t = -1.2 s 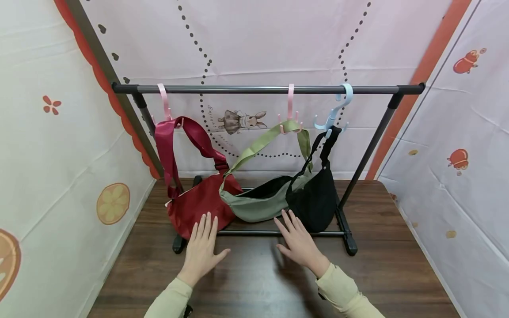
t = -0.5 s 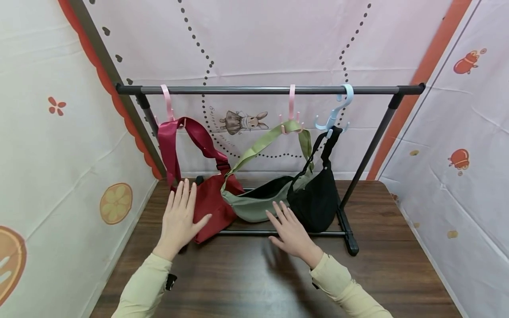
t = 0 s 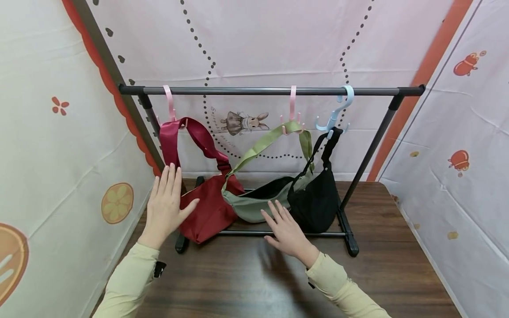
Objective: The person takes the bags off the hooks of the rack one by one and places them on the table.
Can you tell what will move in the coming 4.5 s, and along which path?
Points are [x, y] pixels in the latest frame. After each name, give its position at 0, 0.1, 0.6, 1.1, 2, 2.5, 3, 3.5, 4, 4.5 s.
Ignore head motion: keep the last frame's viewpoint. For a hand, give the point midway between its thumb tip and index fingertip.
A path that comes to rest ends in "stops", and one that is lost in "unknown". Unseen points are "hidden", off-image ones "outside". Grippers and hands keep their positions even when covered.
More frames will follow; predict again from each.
left hand: [184, 183] [182, 180] [175, 158] [169, 143] [157, 105] [161, 89] stops
right hand: [259, 225] [258, 224] [248, 220] [240, 211] [233, 207] unknown

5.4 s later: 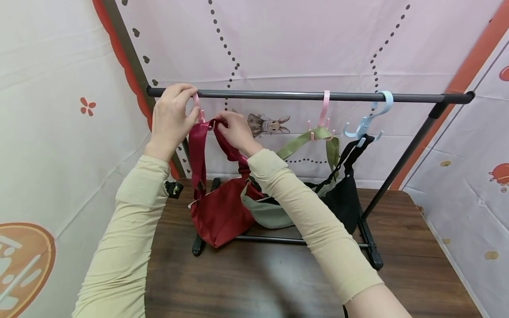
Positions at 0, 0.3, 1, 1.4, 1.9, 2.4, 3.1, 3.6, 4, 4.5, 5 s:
left hand: [194, 95] [193, 95] [193, 94] [192, 93] [186, 105] [181, 174] [192, 225] [190, 226] [183, 226] [173, 224] [167, 228]
right hand: [212, 122] [212, 120] [208, 105] [206, 105] [208, 109] [209, 112] [209, 115] [211, 119] [218, 119] [236, 122] [245, 132]

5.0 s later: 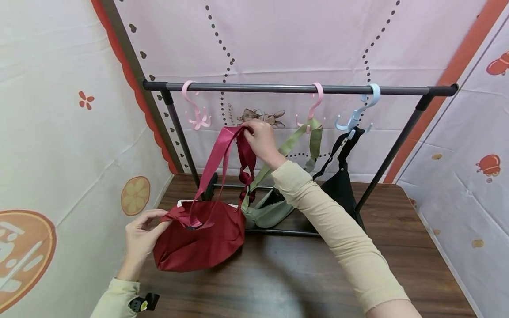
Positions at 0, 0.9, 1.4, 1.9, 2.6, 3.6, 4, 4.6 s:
left hand: [165, 218] [156, 212] [156, 206] [150, 200] [149, 199] [113, 212] [118, 220] [122, 225]
right hand: [240, 126] [229, 158] [233, 209] [232, 237] [214, 248] [230, 244] [238, 235] [234, 242]

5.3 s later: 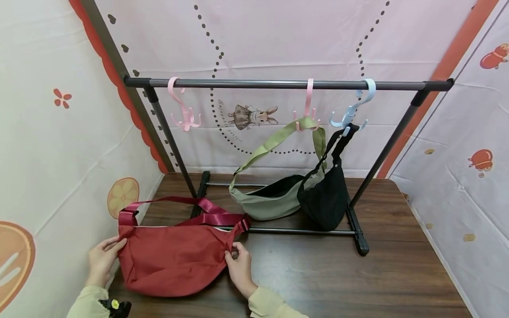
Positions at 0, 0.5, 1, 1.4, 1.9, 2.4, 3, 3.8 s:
left hand: [119, 239] [126, 240] [130, 245] [127, 247] [130, 237] [164, 209] [205, 184] [257, 145]
right hand: [222, 252] [221, 259] [222, 257] [220, 257] [228, 245] [232, 236] [256, 225] [275, 208]

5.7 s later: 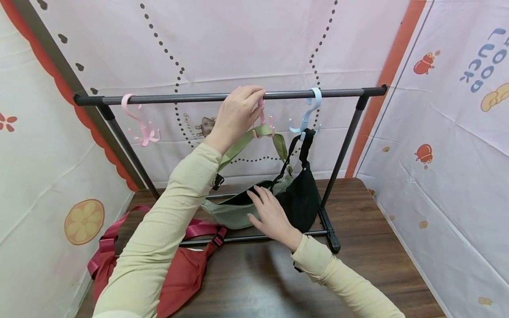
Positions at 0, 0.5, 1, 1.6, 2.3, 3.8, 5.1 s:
green shoulder bag: [237, 210] [237, 210] [237, 210] [241, 211] [250, 211] [253, 215] [252, 218]
left hand: [260, 96] [260, 96] [259, 97] [259, 96] [259, 98] [246, 136] [226, 231]
right hand: [245, 202] [265, 162] [274, 131] [271, 128] [269, 113] stops

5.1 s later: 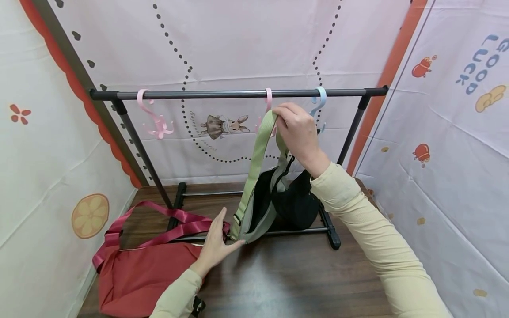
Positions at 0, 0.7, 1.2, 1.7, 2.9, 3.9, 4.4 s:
green shoulder bag: [259, 210] [259, 210] [257, 208] [248, 210] [217, 234] [214, 257] [207, 243]
left hand: [232, 225] [238, 235] [231, 235] [209, 225] [178, 235] [177, 235] [170, 225]
right hand: [274, 110] [272, 111] [274, 110] [282, 110] [278, 144] [264, 188] [261, 218]

